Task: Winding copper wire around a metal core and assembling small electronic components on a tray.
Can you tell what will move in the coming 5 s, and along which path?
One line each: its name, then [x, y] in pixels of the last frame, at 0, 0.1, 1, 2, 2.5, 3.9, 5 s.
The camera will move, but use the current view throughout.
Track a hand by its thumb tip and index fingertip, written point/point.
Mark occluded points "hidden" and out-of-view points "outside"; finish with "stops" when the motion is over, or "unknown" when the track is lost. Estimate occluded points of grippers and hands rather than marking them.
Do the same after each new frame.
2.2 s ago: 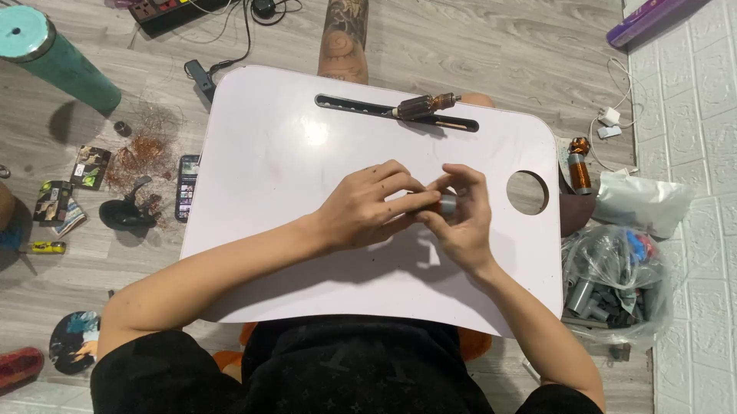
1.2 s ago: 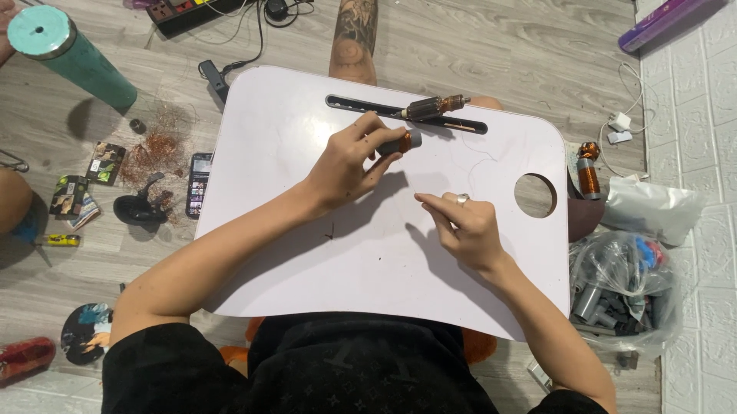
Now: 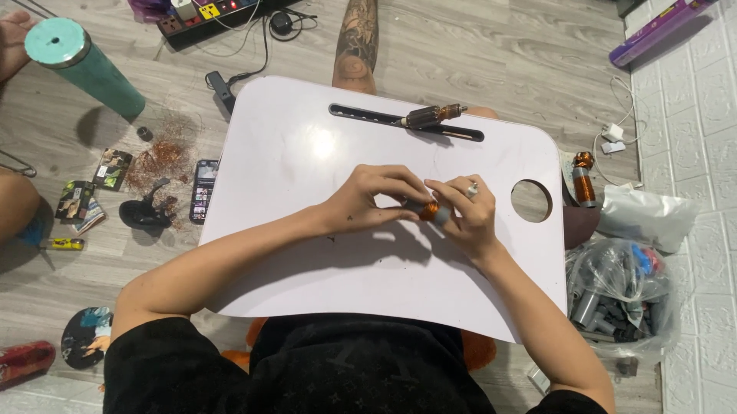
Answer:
gray tube wound with copper wire: [428, 210] [426, 196] [420, 208] [427, 175] [426, 176] [456, 93] [550, 75]
left hand: [420, 216]/[430, 199] [420, 203]/[425, 184] [411, 215]/[422, 192] [414, 174]/[417, 154] [414, 177]/[420, 158] [403, 158]/[405, 126] [397, 157]/[402, 126]
right hand: [431, 191]/[424, 184] [430, 193]/[427, 198] [432, 192]/[421, 190] [423, 187]/[431, 161] [416, 189]/[429, 159] [452, 105]/[450, 80] [540, 83]/[560, 65]

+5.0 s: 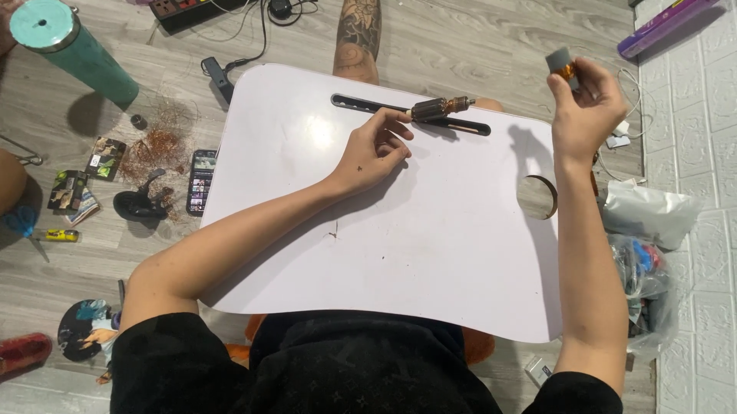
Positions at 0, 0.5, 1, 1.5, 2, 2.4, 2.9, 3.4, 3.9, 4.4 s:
gray tube wound with copper wire: [564, 69] [560, 164] [551, 146] [584, 148] [587, 153] [579, 163] [668, 181] [720, 199] [636, 175] [673, 171]
left hand: [403, 153]/[410, 121] [409, 152]/[420, 126] [468, 88]/[459, 89] [490, 136]/[487, 131] [467, 77]/[454, 74] [507, 138]/[499, 129] [464, 101]/[456, 97] [486, 96]/[480, 99] [504, 131]/[510, 129] [478, 31]/[473, 32]
right hand: [553, 78]/[575, 59] [551, 182]/[576, 155] [537, 161]/[572, 138] [566, 156]/[603, 144] [567, 163]/[609, 154] [558, 168]/[602, 163] [648, 174]/[694, 187] [692, 203]/outside [612, 177]/[663, 178] [647, 176]/[699, 177]

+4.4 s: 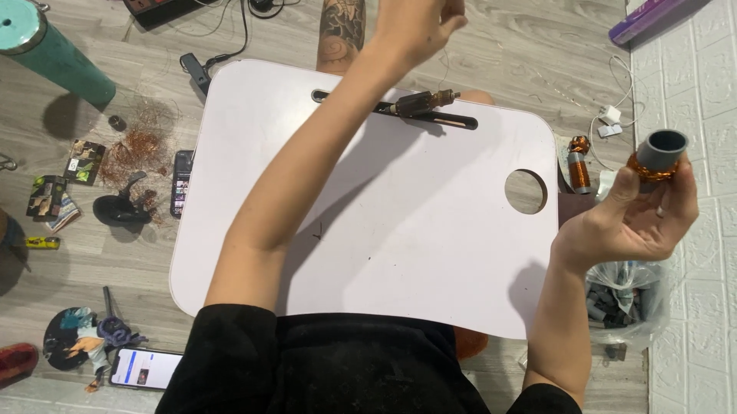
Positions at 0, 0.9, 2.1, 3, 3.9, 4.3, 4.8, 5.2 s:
gray tube wound with copper wire: [658, 160] [662, 164] [417, 197] [392, 174] [409, 187] [397, 164] [410, 198] [399, 164]
left hand: [459, 17]/[454, 18] [416, 85]/[405, 84] [410, 205]/[425, 186] [394, 184]/[400, 156] [404, 197]/[416, 170] [397, 172]/[404, 154] [403, 208]/[412, 185] [399, 175]/[401, 156]
right hand: [632, 165]/[684, 166] [637, 164]/[689, 167] [409, 208]/[414, 169] [399, 200]/[394, 196] [412, 186]/[412, 192] [411, 185]/[404, 186] [420, 182]/[412, 176] [402, 183]/[399, 188]

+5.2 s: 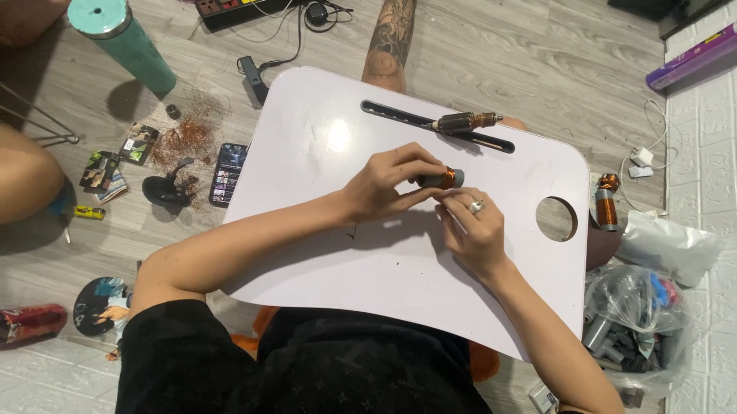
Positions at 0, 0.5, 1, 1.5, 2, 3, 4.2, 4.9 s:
gray tube wound with copper wire: [442, 178] [432, 202] [449, 196] [454, 189] [450, 182] [531, 87] [596, 50] [610, 113]
left hand: [440, 189]/[445, 171] [432, 211]/[439, 194] [438, 201]/[453, 184] [447, 187]/[448, 154] [440, 184]/[446, 164] [429, 165]/[434, 142] [429, 166]/[434, 159] [429, 166]/[433, 160]
right hand: [441, 198]/[437, 201] [448, 192]/[442, 194] [456, 194]/[450, 181] [448, 195]/[457, 173] [445, 193]/[449, 172] [511, 95]/[532, 67] [582, 61]/[596, 44] [563, 36]/[573, 29]

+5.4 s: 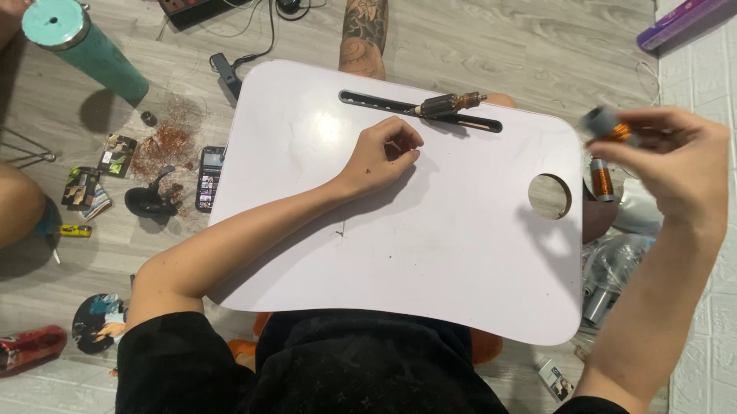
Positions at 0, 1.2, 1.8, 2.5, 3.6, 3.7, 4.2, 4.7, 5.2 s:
gray tube wound with copper wire: [611, 128] [679, 103] [618, 121] [629, 124] [688, 136] [697, 137] [707, 147] [721, 160] [708, 153]
left hand: [413, 154]/[417, 148] [497, 100]/[497, 96] [481, 124]/[474, 127] [506, 104]/[509, 110] [501, 89]/[502, 87] [508, 115]/[508, 112] [462, 71]/[471, 67] [512, 106]/[503, 92] [480, 46]/[467, 51]
right hand: [591, 156]/[620, 113] [643, 108]/[699, 92] [590, 133]/[633, 115] [600, 132]/[642, 122] [654, 138]/[703, 133] [663, 136]/[718, 134] [675, 140]/[727, 143] [689, 158]/outside [674, 149]/[727, 149]

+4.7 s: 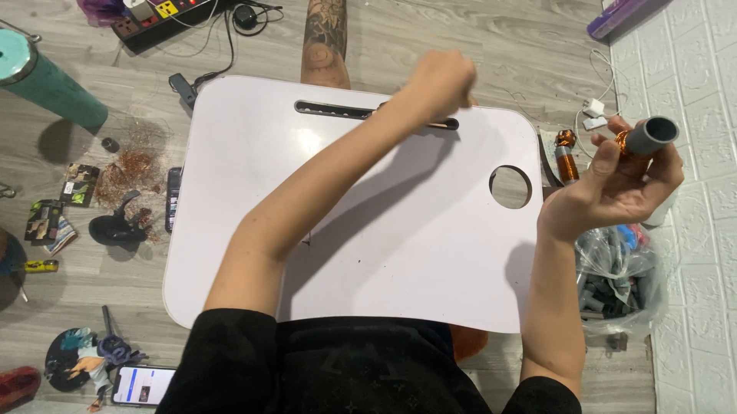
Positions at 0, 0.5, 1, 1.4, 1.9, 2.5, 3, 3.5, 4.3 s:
gray tube wound with copper wire: [643, 139] [632, 134] [598, 173] [606, 174] [515, 153] [402, 194] [386, 183] [368, 152] [392, 190]
left hand: [465, 103]/[455, 90] [420, 49]/[410, 54] [450, 32]/[446, 35] [460, 178]/[464, 174] [358, 197]/[400, 171] [386, 203]/[397, 178] [390, 196]/[386, 169] [379, 161]/[363, 143] [394, 197]/[399, 175]
right hand: [616, 140]/[659, 138] [603, 132]/[647, 129] [568, 178]/[623, 163] [577, 175]/[626, 165] [519, 166]/[508, 143] [395, 206]/[399, 174] [380, 195]/[399, 166] [373, 192]/[372, 189] [416, 150]/[412, 156]

